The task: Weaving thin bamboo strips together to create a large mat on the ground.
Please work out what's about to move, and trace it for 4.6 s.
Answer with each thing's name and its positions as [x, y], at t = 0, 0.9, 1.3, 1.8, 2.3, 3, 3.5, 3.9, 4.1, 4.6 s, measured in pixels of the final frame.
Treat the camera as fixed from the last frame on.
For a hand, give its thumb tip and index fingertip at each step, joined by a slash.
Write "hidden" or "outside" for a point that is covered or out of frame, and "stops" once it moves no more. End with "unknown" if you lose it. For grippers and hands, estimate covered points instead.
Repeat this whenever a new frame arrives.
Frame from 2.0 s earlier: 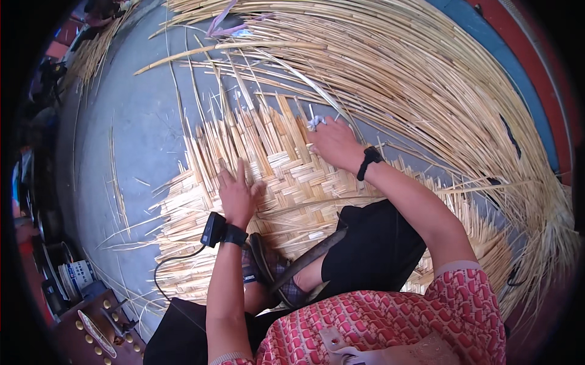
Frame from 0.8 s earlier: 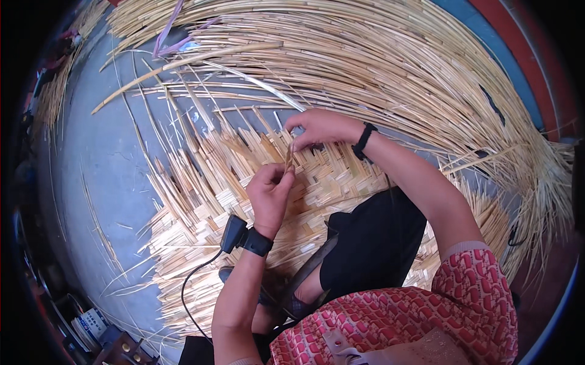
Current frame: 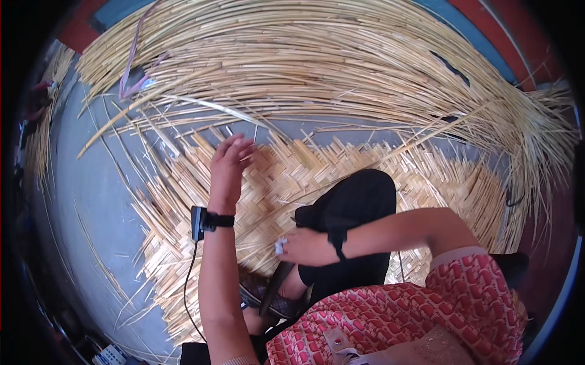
long dark knife: [277, 281] [299, 162] [300, 144] [307, 130] [272, 155] [203, 151] [223, 220] [255, 254] stops
pale flat bamboo strip: [224, 109] [214, 88] [226, 73] hidden hidden hidden hidden hidden hidden hidden
wide bamboo strip: [163, 137] [163, 137] [163, 137] [163, 137] [163, 137] [145, 124] outside [84, 309] [71, 323] hidden
left hand: [237, 143]/[240, 138] [259, 108]/[263, 110] [291, 133]/[294, 133] [271, 217]/[284, 209] [168, 145]/[177, 145] [169, 138]/[175, 137] [118, 362]/[107, 346] [180, 332]/[183, 325] [189, 334]/[190, 325] unknown
right hand: [289, 255]/[286, 252] [340, 173]/[316, 163] [322, 147]/[309, 139] [335, 141]/[322, 125] [319, 161]/[296, 145] [213, 153]/[206, 149] [254, 219]/[241, 207] [188, 315]/[180, 301] [150, 340]/[143, 326] outside

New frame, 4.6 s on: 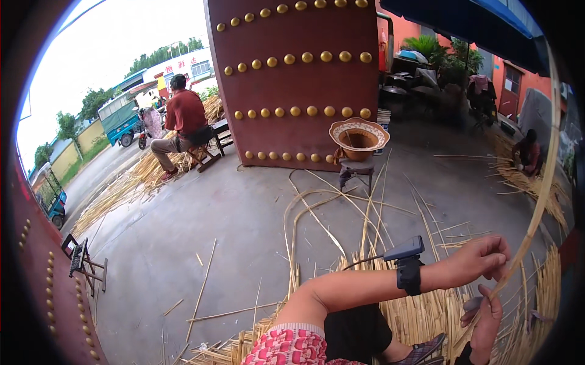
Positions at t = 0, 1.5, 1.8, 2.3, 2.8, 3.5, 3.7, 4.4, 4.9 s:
wide bamboo strip: [547, 182] hidden hidden hidden hidden hidden hidden [493, 328] outside
left hand: [503, 259]/[505, 259] [535, 230]/[529, 232] [493, 317]/[490, 315] [518, 304]/[515, 308] [478, 345]/[476, 345] [481, 345]/[477, 344] [479, 348]/[478, 349] [497, 330]/[500, 322] [471, 343]/[469, 337]

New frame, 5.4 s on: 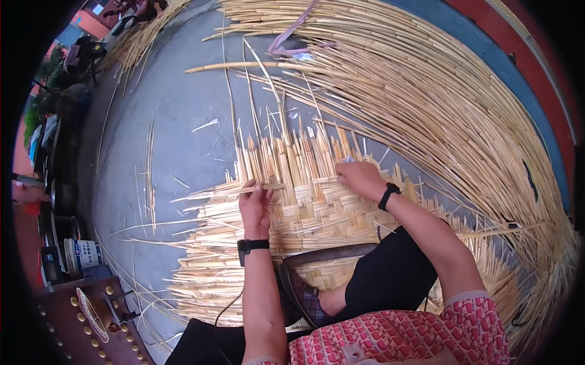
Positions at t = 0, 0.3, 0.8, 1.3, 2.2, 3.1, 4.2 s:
wide bamboo strip: [261, 187] [236, 179] [249, 185] [286, 163] [303, 136] [331, 172] [248, 188]
left hand: [257, 184]/[252, 179] [261, 170]/[254, 165] [269, 177]/[263, 174] [303, 163]/[309, 168] [315, 148]/[328, 160] [352, 189]/[354, 182] [257, 184]/[255, 183]
right hand: [340, 175]/[344, 174] [346, 161]/[351, 161] [345, 170]/[345, 170] [337, 150]/[341, 161] [332, 177]/[331, 171] [369, 150]/[373, 149] [343, 204]/[349, 170]

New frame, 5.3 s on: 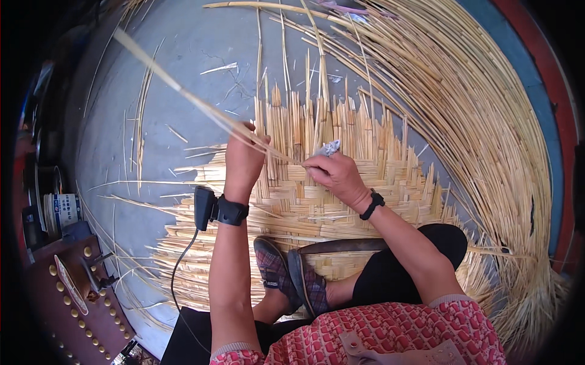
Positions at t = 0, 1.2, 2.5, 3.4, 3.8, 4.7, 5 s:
wide bamboo strip: [215, 114] [228, 167] hidden hidden hidden hidden hidden
long bamboo strip: hidden hidden hidden [186, 200] [291, 229] [267, 249] [189, 271]
left hand: [264, 135]/[255, 129] [256, 162]/[257, 154] [351, 267]/[362, 262] [257, 243]/[251, 223] [255, 224]/[250, 212] [168, 302]/[163, 270] [103, 329]/[93, 314]
right hand: [311, 172]/[308, 165] [307, 158]/[299, 148] [328, 242]/[329, 232] [335, 233]/[335, 226] [329, 242]/[331, 232] [301, 232]/[309, 225] [387, 240]/[402, 224]

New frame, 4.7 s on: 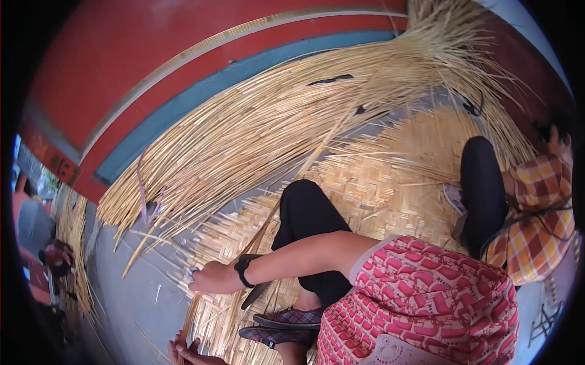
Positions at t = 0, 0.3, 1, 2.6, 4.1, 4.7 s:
long bamboo strip: [194, 306] [165, 324] [182, 275] [194, 213] [206, 274] [209, 275]
left hand: [175, 350]/[172, 344] outside outside [213, 254]/[209, 255] [204, 272]/[201, 275] [202, 276]/[195, 273]
right hand: [206, 292]/[207, 287] [240, 252]/[236, 240] [216, 62]/[191, 59] [223, 227]/[219, 223] [209, 273]/[211, 270] [211, 273]/[211, 272]

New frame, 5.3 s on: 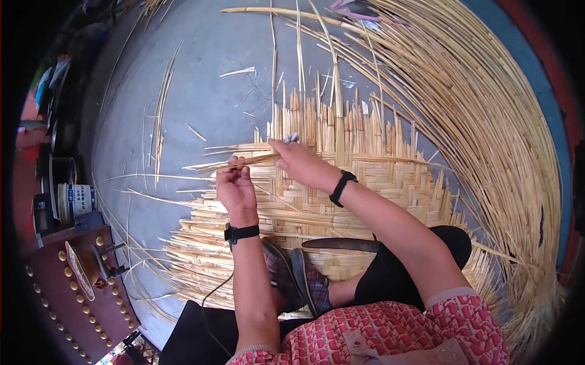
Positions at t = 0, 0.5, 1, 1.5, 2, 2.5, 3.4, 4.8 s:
long dark knife: [341, 245] [341, 245] [341, 245] [341, 245] [341, 245] [341, 245] [341, 245] [423, 181]
long bamboo strip: [270, 158] [279, 149] [281, 156] [289, 155] [290, 155] [283, 155] [296, 155] hidden
thin bamboo strip: [377, 68] [377, 68] [377, 68] [377, 68] [377, 68] [377, 68] [377, 68] [477, 176]
left hand: [230, 165]/[229, 156] [271, 142]/[271, 140] [256, 156]/[254, 148] [271, 144]/[264, 130] [268, 143]/[267, 141] [270, 144]/[268, 137] [250, 146]/[252, 138] [436, 167]/[435, 168]
right hand: [277, 162]/[273, 148] [279, 150]/[282, 149] [295, 146]/[288, 136] [385, 162]/[384, 151] [392, 164]/[394, 158] [390, 166]/[395, 160] [377, 166]/[385, 161] [430, 210]/[421, 195]

